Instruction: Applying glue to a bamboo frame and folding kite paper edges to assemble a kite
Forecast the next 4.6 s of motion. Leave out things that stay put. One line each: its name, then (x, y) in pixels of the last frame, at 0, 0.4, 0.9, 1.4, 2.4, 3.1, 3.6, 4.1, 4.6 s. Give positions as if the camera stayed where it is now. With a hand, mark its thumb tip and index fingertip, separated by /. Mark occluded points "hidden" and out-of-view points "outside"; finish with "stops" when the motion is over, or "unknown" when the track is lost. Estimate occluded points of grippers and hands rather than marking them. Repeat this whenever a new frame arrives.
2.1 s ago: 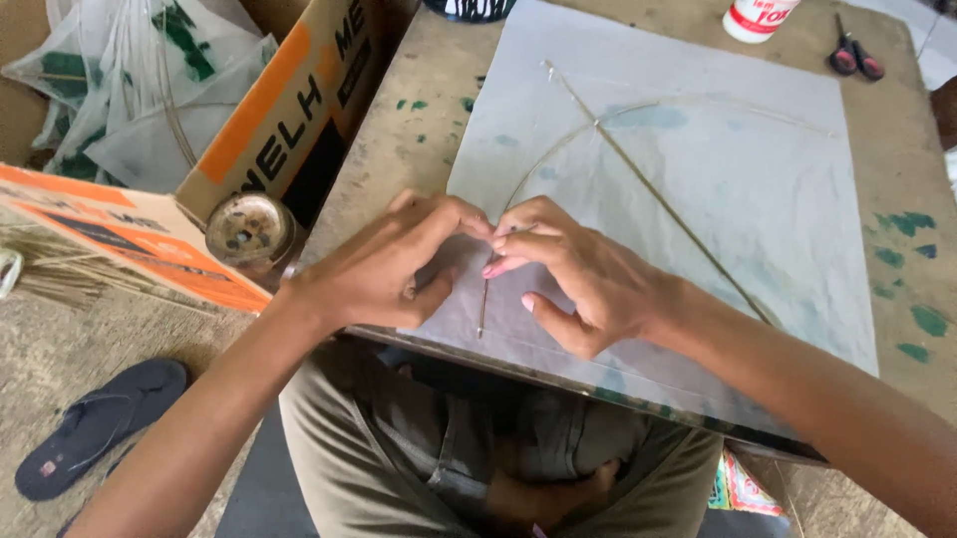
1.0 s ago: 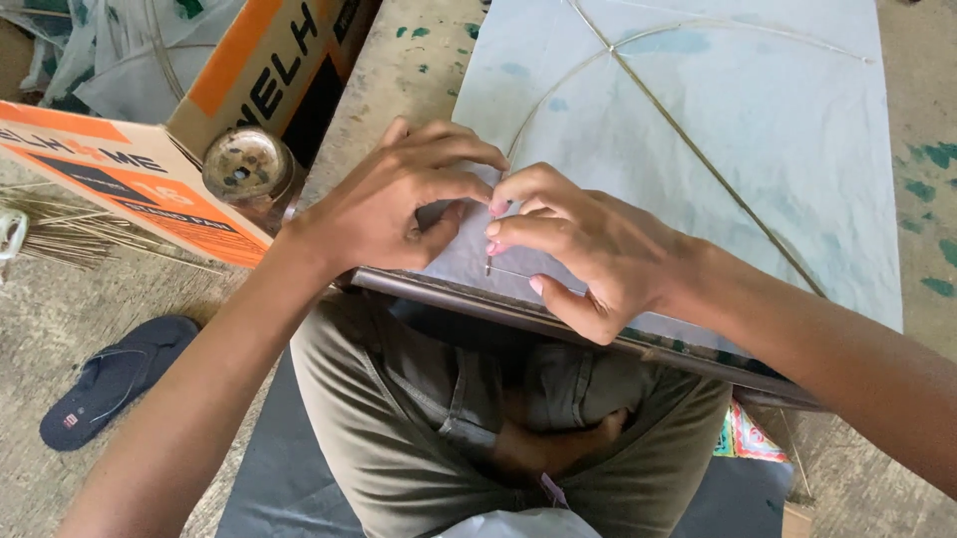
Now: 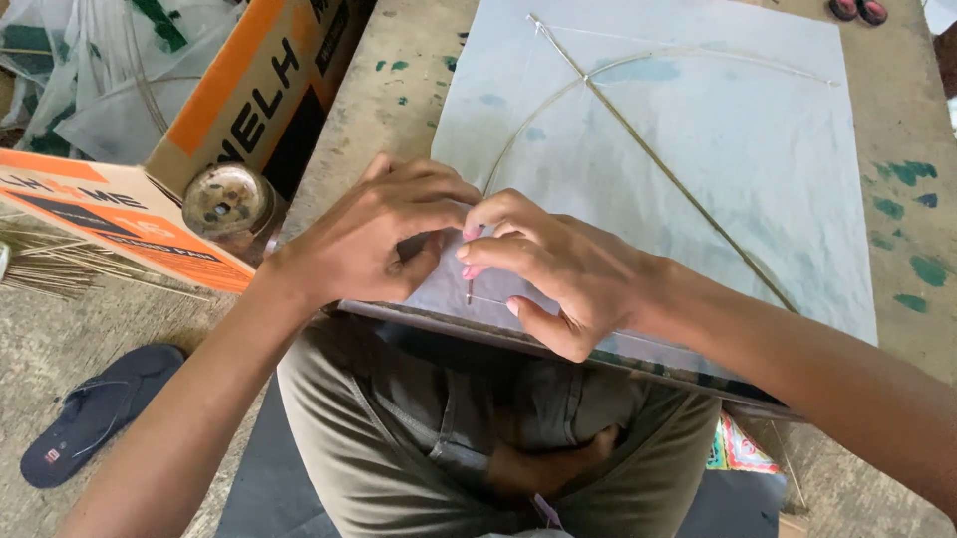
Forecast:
white translucent kite paper: (643, 182) (643, 182) (643, 182) (643, 182) (643, 182) (639, 165) (647, 159) (657, 155) (647, 159)
bamboo kite frame: (648, 152) (648, 152) (648, 152) (648, 152) (648, 152) (648, 152) (648, 152) (664, 186) (652, 190)
left hand: (433, 242)/(471, 244) (437, 241)/(466, 230) (444, 212)/(484, 196) (554, 120)/(548, 117) (803, 5)/(792, 18) (817, 13)/outside outside outside outside
right hand: (516, 291)/(464, 259) (518, 274)/(472, 236) (539, 226)/(528, 146) (651, 118)/(679, 24) (853, 35)/outside (864, 11)/outside (868, 42)/outside (844, 68)/outside (834, 60)/outside

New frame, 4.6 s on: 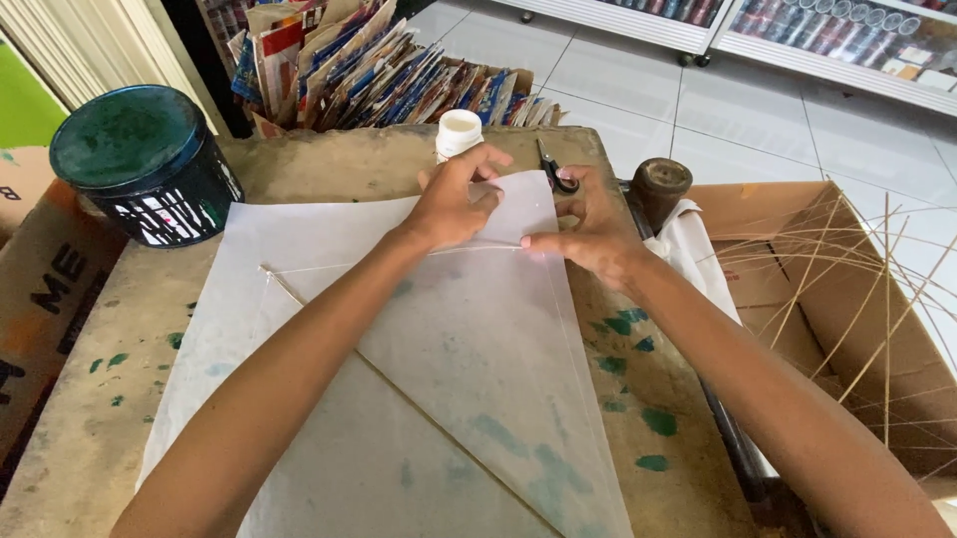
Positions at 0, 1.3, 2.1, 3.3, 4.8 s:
left hand: (494, 193)/(510, 161) (510, 269)/(506, 271) (495, 261)/(503, 231) (496, 220)/(508, 198) (507, 181)/(510, 156)
right hand: (526, 247)/(564, 175) (554, 242)/(581, 172) (527, 212)/(528, 149) (544, 216)/(537, 157) (527, 249)/(558, 177)

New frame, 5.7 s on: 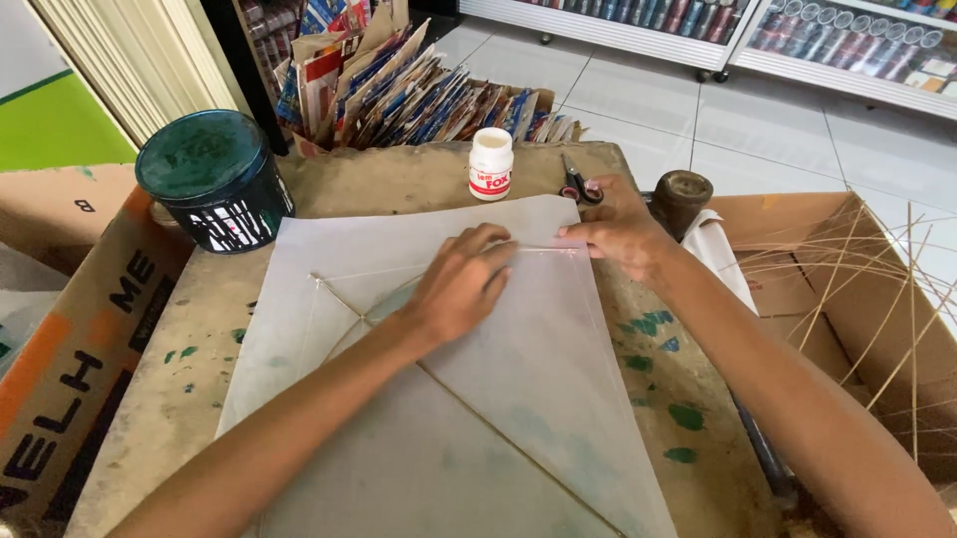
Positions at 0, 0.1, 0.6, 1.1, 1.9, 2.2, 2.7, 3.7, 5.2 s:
white translucent kite paper: (437, 374) (436, 370) (431, 374) (435, 373) (441, 371) (439, 370) (440, 374) (444, 375) (477, 348)
bamboo kite frame: (461, 402) (460, 400) (462, 405) (464, 403) (452, 393) (452, 395) (453, 393) (452, 389) (477, 373)
left hand: (504, 271)/(519, 251) (516, 264)/(528, 248) (520, 262)/(529, 258) (530, 255)/(534, 251) (526, 197)/(535, 171) (522, 195)/(532, 172) (520, 196)/(531, 174) (511, 188)/(526, 163) (525, 115)/(536, 95)
right hand: (550, 238)/(583, 186) (552, 236)/(586, 184) (560, 234)/(593, 182) (563, 229)/(596, 178) (568, 224)/(607, 170) (569, 232)/(602, 183) (594, 316)/(615, 239) (599, 308)/(623, 232) (589, 169)/(641, 134)

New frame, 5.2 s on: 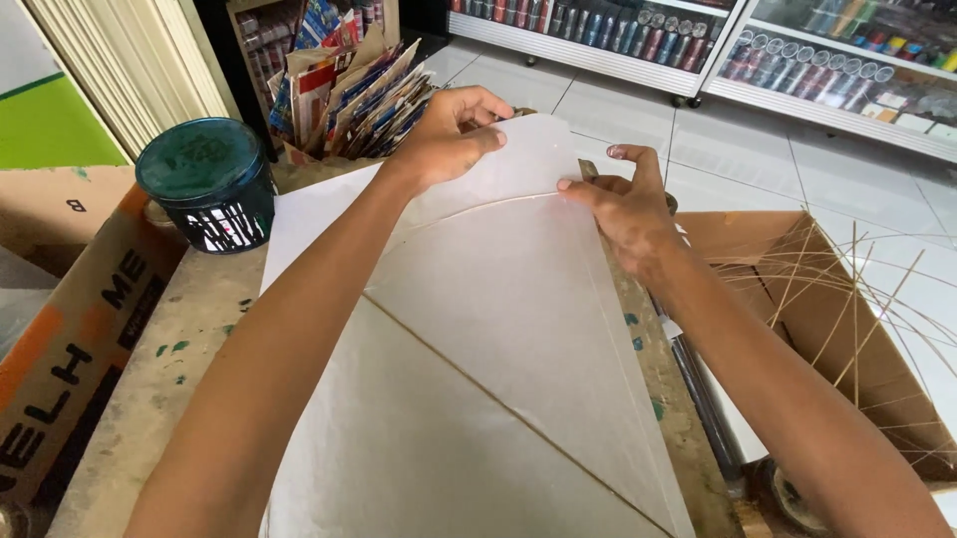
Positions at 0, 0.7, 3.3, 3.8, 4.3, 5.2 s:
white translucent kite paper: (456, 344) (474, 335) hidden (404, 137) (389, 205) (422, 253)
bamboo kite frame: (456, 368) (474, 353) hidden (413, 149) (408, 208) (435, 251)
left hand: (503, 135)/(513, 118) (507, 118)/(496, 93) unknown
right hand: (558, 185)/(605, 155) (571, 172)/(621, 131) (704, 85)/(841, 47) (602, 220)/(639, 153) (579, 232)/(614, 151) (616, 221)/(605, 118)

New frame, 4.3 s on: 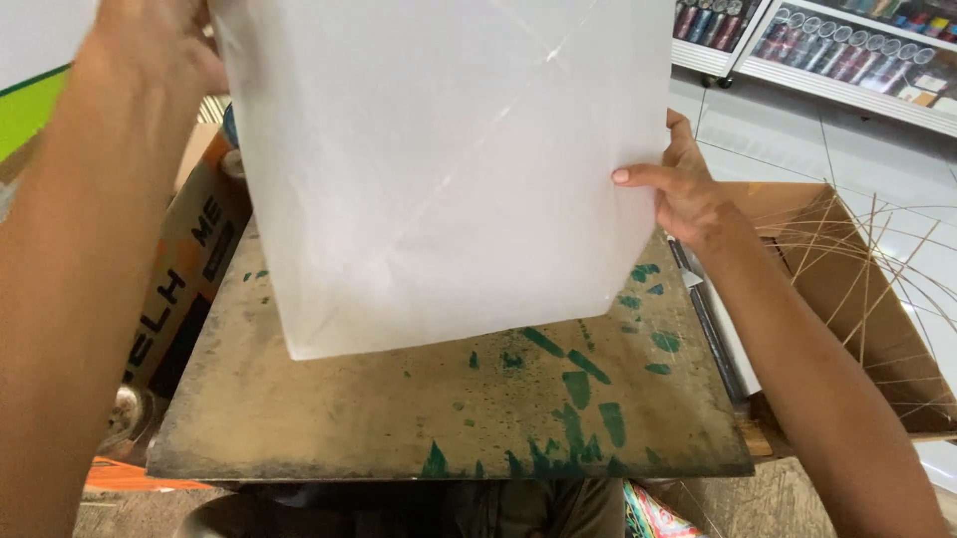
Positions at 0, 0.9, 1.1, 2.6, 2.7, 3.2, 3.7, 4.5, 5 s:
white translucent kite paper: (456, 149) (476, 193) (484, 238) (447, 313) (445, 315) (446, 309) (449, 308) (453, 299) (453, 299)
bamboo kite frame: (471, 152) (485, 192) (492, 237) (444, 306) (444, 307) (446, 304) (453, 303) (455, 289) (455, 289)
left hand: outside (255, 96)/(253, 77) (277, 174)/(279, 144) (267, 266)/(253, 251) (269, 270)/(255, 262) (460, 269)/(461, 224) (469, 257)/(457, 213) (476, 219)/(461, 187) (468, 213)/(452, 182)
right hand: (613, 182)/(647, 111) (647, 171)/(641, 81) (633, 193)/(624, 124) (547, 256)/(544, 190) (545, 255)/(539, 187) (548, 253)/(542, 182) (535, 237)/(544, 172) (489, 216)/(493, 166) (489, 206)/(486, 158)

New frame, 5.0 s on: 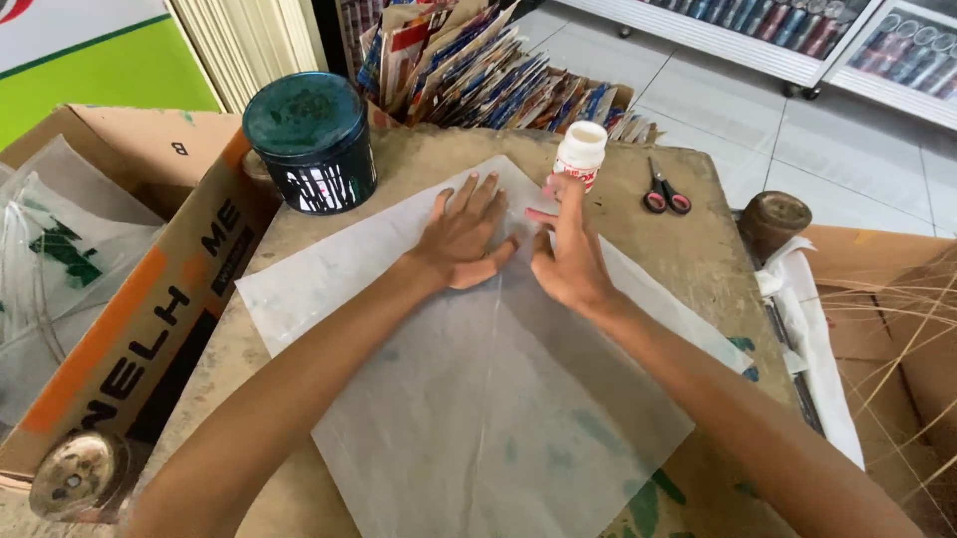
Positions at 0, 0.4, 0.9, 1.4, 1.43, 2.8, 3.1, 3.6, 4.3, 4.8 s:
left hand: (516, 242)/(500, 199) (493, 239)/(500, 215) (496, 237)/(506, 216) (501, 241)/(504, 205) (501, 241)/(504, 204) (479, 261)/(491, 223) (494, 263)/(491, 226) (497, 284)/(497, 243) (498, 291)/(502, 246) (491, 328)/(498, 282)
right hand: (544, 237)/(547, 179) (530, 231)/(527, 174) (535, 233)/(529, 173) (524, 239)/(513, 169) (524, 239)/(514, 169) (519, 215)/(521, 171) (518, 245)/(529, 191) (512, 276)/(508, 221) (527, 296)/(528, 221) (517, 336)/(508, 268)

